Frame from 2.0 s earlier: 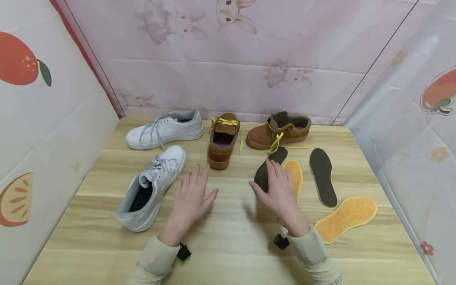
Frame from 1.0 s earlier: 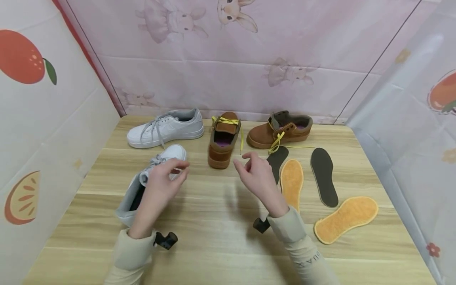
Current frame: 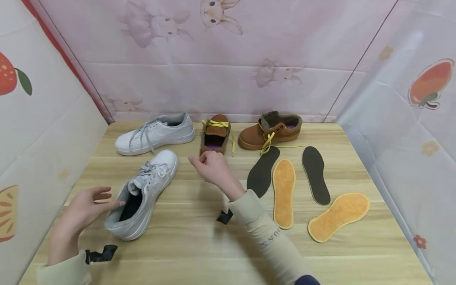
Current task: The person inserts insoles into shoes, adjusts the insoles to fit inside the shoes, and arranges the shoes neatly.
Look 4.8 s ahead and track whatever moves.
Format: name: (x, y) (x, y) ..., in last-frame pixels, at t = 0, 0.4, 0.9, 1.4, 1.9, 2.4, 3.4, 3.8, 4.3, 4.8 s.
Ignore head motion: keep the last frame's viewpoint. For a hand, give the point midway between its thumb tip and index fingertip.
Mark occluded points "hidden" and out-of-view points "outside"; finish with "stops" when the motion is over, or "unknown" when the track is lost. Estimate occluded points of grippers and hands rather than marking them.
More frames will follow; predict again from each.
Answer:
white sneaker: (142, 194) (142, 194) (142, 194) (142, 195) (142, 195) (142, 194) (154, 192) (164, 195) (184, 203) (192, 213)
left hand: (116, 194) (121, 200) (121, 197) (123, 199) (123, 200) (124, 200) (134, 203) (145, 204) (166, 213) (173, 231)
right hand: (191, 162) (176, 174) (161, 192) (152, 201) (147, 204) (146, 205) (162, 196) (175, 200) (195, 210) (206, 221)

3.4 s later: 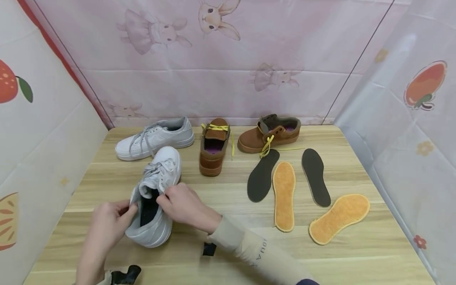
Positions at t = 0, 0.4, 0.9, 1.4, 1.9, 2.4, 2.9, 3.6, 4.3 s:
white sneaker: (155, 196) (165, 199) (184, 207) (193, 217) (212, 225) (226, 215) (231, 213) (221, 207) (219, 197)
left hand: (134, 208) (145, 208) (167, 218) (175, 235) (193, 240) (208, 229) (214, 226) (206, 221) (205, 209)
right hand: (163, 201) (176, 204) (196, 213) (207, 225) (224, 234) (237, 222) (243, 219) (233, 212) (231, 202)

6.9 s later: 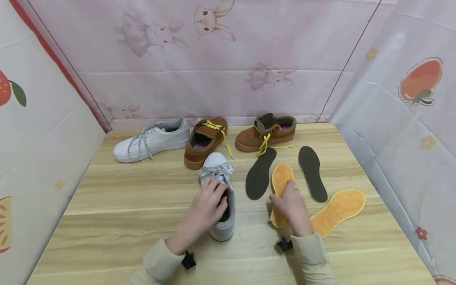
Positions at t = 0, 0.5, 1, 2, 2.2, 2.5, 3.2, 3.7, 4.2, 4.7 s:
orange insole: (281, 194) (280, 192) (274, 188) (250, 202) (245, 202) (238, 203) (237, 205) (236, 206) (241, 206) (242, 206)
left hand: (224, 192) (215, 188) (216, 186) (214, 182) (213, 180) (215, 182) (212, 185) (210, 182) (211, 185) (210, 180)
right hand: (277, 190) (278, 184) (271, 181) (245, 193) (238, 198) (231, 201) (228, 200) (227, 201) (231, 199) (232, 198)

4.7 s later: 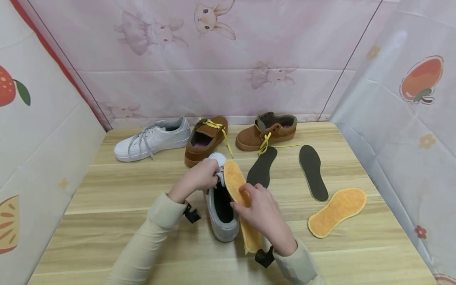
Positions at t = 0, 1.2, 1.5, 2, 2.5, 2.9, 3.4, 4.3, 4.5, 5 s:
orange insole: (243, 206) (244, 244) (237, 238) (234, 233) (232, 229) (230, 224) (227, 214) (225, 208) stops
right hand: (233, 197) (236, 235) (231, 227) (226, 224) (225, 221) (224, 217) (221, 208) (217, 226) (217, 233) (224, 228)

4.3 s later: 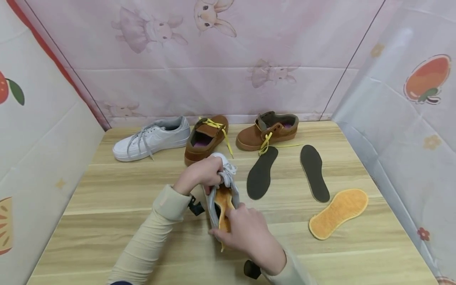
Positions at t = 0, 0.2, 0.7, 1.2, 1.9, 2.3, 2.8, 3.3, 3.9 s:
orange insole: (225, 210) (226, 209) (226, 208) (226, 206) (224, 202) (224, 199) (224, 196) stops
right hand: (217, 229) (218, 236) (224, 231) (224, 229) (222, 224) (220, 220) (219, 216) (217, 212) (217, 210)

